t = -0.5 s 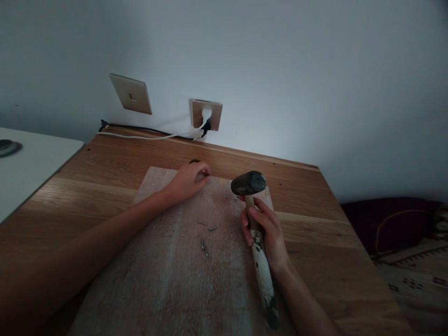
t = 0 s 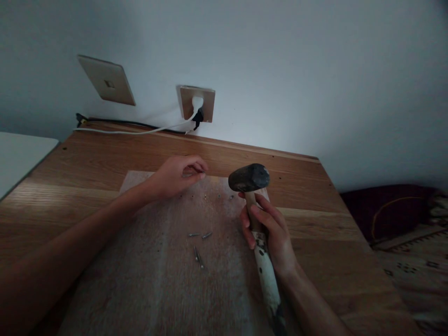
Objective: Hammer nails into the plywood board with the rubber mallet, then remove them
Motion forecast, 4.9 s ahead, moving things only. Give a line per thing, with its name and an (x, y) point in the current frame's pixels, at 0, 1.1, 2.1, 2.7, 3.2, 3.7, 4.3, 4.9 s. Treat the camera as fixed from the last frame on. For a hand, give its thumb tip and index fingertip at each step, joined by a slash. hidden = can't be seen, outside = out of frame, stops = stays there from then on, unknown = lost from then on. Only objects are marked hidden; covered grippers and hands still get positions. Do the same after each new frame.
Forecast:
black rubber mallet with white handle: (260, 243) (250, 245) (250, 245) (250, 246) (250, 246) (250, 246) (246, 251) (244, 256)
left hand: (203, 175)/(206, 174) (207, 193)/(206, 193) (208, 193)/(209, 196) (209, 195)/(211, 197) (206, 189)/(207, 189) (208, 195)/(209, 197) (205, 196)/(208, 189) (205, 197)/(211, 183)
right hand: (251, 203)/(240, 198) (243, 203)/(230, 196) (240, 205)/(228, 198) (241, 205)/(228, 198) (240, 206)/(229, 200) (241, 205)/(229, 201) (234, 210)/(224, 206) (225, 215)/(221, 215)

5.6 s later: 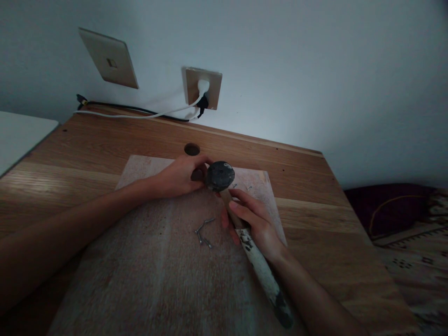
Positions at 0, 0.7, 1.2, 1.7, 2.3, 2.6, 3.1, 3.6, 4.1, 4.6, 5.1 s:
black rubber mallet with white handle: (246, 239) (246, 238) (253, 227) (253, 228) (252, 228) (252, 227) (238, 245) (223, 247) (227, 248) (234, 238) (242, 236)
small metal nail: (209, 221) (209, 221) (201, 198) (193, 178) (197, 180) (197, 179) (196, 182) hidden hidden hidden (195, 184)
left hand: (205, 182)/(214, 172) (206, 182)/(214, 173) (209, 218)/(200, 211) (187, 181)/(186, 182) (194, 181)/(191, 185) (192, 180)/(198, 183) (193, 183)/(199, 176) (195, 183)/(202, 163) (194, 182)/(202, 165) (189, 195)/(192, 192) (193, 229)/(192, 234)
right hand: (229, 200)/(221, 199) (230, 200)/(223, 197) (249, 190)/(240, 185) (248, 191)/(238, 186) (247, 192)/(237, 187) (247, 191)/(237, 185) (224, 188)/(215, 189) (208, 200)/(204, 200) (210, 200)/(205, 201) (230, 198)/(218, 190) (238, 191)/(223, 185)

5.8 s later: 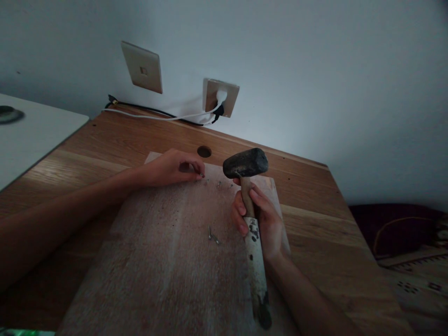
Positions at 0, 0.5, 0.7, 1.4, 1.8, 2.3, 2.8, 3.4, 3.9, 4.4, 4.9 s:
black rubber mallet with white handle: (253, 231) (251, 232) (245, 235) (228, 233) (229, 236) (229, 235) (245, 227) (248, 227) (248, 227) (241, 231) (217, 231)
small metal nail: (209, 233) (209, 233) (209, 233) (209, 233) (209, 233) (209, 233) (209, 233) (196, 198) (187, 175) stops
left hand: (201, 177)/(201, 177) (194, 179)/(198, 180) (196, 181)/(198, 182) (199, 182)/(206, 166) (198, 182)/(205, 168) (198, 183)/(207, 169) (197, 201)/(202, 197) (214, 237)/(220, 247) (186, 175)/(187, 174) (186, 179)/(187, 178) (188, 179)/(195, 162)
right hand: (249, 189)/(235, 186) (246, 189)/(232, 185) (235, 191)/(221, 188) (214, 196)/(208, 201) (214, 196)/(207, 203) (213, 197)/(207, 201) (241, 187)/(228, 183) (245, 185)/(231, 179) (244, 184)/(231, 178) (234, 190)/(221, 185) (198, 187)/(193, 187)

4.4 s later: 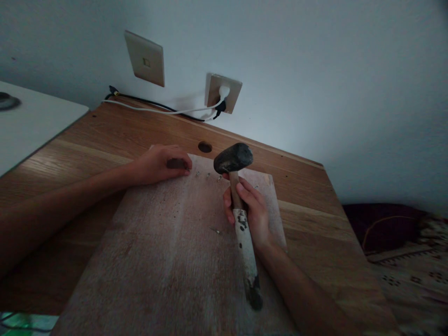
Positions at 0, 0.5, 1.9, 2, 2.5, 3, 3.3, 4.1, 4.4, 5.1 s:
black rubber mallet with white handle: (242, 222) (226, 218) (266, 241) (265, 239) (260, 228) (226, 192) (226, 202) (217, 197) (235, 240) (323, 256)
small metal nail: (216, 231) hidden (177, 167) (174, 168) (170, 170) (171, 169) hidden hidden hidden hidden
left hand: (188, 173)/(188, 172) (189, 172)/(196, 157) (180, 168)/(186, 169) (175, 167)/(180, 167) (176, 171)/(179, 171) (175, 171)/(182, 158) (171, 173)/(179, 160) (173, 171)/(177, 162) (174, 168)/(177, 159) (166, 156)/(167, 150)
right hand: (236, 183)/(223, 178) (201, 179)/(195, 180) (232, 209)/(240, 219) (233, 208)/(240, 218) (229, 210)/(240, 216) (184, 171)/(189, 183) (183, 176)/(189, 186) (175, 171)/(187, 183) (228, 212)/(221, 211) (247, 321)/(247, 268)

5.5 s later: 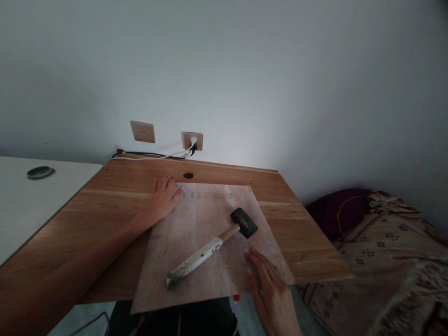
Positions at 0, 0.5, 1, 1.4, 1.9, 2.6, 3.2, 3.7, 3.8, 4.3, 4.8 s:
black rubber mallet with white handle: (216, 244) (216, 244) (216, 244) (216, 244) (216, 244) (226, 234) (231, 221) stops
plywood board: (210, 236) (281, 230) (277, 231) (242, 230) (200, 229) (203, 228) (201, 230) (202, 229) (202, 229) (199, 217) (198, 215)
left hand: (179, 188)/(177, 180) (253, 192)/(245, 187) (242, 197)/(239, 190) (215, 189)/(208, 188) (185, 188)/(175, 182) (181, 190)/(175, 184) unknown
right hand: (248, 273)/(243, 256) (317, 253)/(313, 248) (344, 259)/(342, 255) (310, 267)/(304, 255) (255, 242)/(252, 230) (218, 229)/(218, 232) (236, 191)/(234, 190) (224, 198)/(228, 183) (224, 198)/(227, 182) (224, 178)/(227, 166) (221, 169)/(220, 164)

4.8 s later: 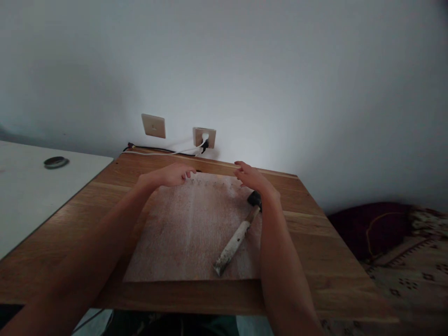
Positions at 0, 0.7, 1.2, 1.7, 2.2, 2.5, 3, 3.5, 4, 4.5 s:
left hand: (188, 180)/(190, 183) (192, 175)/(195, 176) (198, 165)/(195, 172) (192, 182)/(195, 183) (197, 170)/(194, 175) (199, 174)/(201, 175) (199, 184)/(201, 184) (206, 172)/(202, 179) (207, 184)/(208, 184) (207, 168)/(206, 172)
right hand: (235, 170)/(233, 164) (232, 174)/(233, 169) (231, 175)/(233, 168) (231, 183)/(230, 179) (227, 183)/(225, 182) (224, 183)/(222, 185) (218, 181)/(217, 183) (216, 181)/(212, 184) (220, 175)/(217, 175) (217, 171)/(214, 171)

